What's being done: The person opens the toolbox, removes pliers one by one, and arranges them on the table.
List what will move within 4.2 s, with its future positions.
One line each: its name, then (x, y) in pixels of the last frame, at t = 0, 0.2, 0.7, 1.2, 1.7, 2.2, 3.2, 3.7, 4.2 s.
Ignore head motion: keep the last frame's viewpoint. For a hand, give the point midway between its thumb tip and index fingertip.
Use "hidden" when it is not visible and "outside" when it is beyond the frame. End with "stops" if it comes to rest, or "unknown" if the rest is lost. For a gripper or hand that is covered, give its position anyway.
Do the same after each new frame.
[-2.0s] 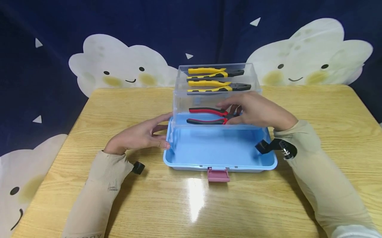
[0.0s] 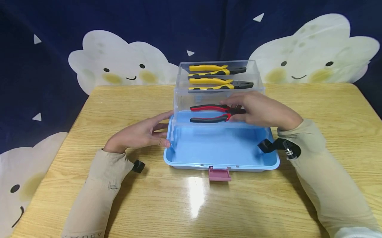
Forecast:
red and black pliers: (224, 112) (224, 112) (224, 112) (226, 111) (227, 110) (225, 105) (229, 97) (241, 97) (251, 100)
right hand: (225, 113) (223, 114) (223, 114) (224, 113) (226, 112) (225, 108) (229, 101) (242, 101) (253, 103)

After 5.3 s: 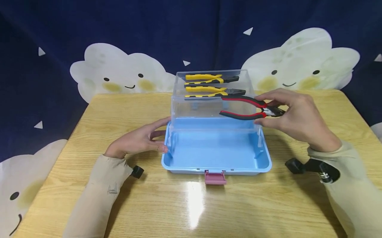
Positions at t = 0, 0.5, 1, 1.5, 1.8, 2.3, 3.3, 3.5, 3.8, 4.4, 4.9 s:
red and black pliers: (255, 107) (269, 99) (275, 94) (282, 90) (286, 88) (289, 89) (283, 99) (281, 102) (279, 107) (278, 109) (279, 111)
right hand: (257, 111) (269, 105) (277, 100) (283, 94) (286, 92) (288, 93) (283, 104) (281, 107) (279, 110) (278, 112) (279, 113)

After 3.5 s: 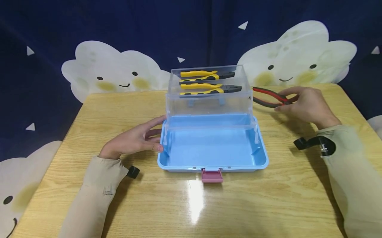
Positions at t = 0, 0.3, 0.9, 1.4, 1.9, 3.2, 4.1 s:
red and black pliers: (277, 99) (276, 103) (275, 106) (275, 107) (274, 107) (256, 107) (256, 107)
right hand: (277, 103) (276, 106) (275, 108) (276, 109) (275, 108) (273, 100) (259, 78)

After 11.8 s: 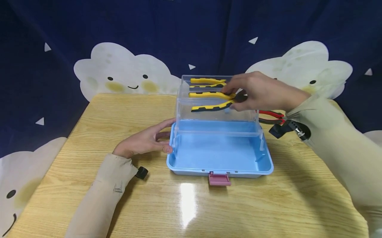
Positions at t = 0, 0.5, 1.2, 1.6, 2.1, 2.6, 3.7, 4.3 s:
yellow and black pliers: (224, 100) (227, 103) (236, 111) (243, 112) (249, 117) (253, 117) (267, 112) (275, 110)
right hand: (228, 102) (231, 104) (240, 112) (247, 115) (252, 120) (256, 121) (272, 116) (280, 114)

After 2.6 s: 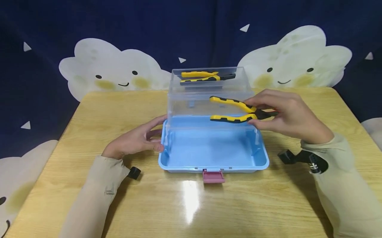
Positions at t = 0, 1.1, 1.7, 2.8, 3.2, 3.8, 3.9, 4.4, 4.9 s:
yellow and black pliers: (246, 111) (260, 105) (270, 103) (282, 108) (286, 108) (289, 109) (288, 109) (284, 113) (283, 117)
right hand: (249, 116) (266, 109) (274, 107) (289, 112) (291, 111) (292, 112) (292, 112) (289, 115) (284, 119)

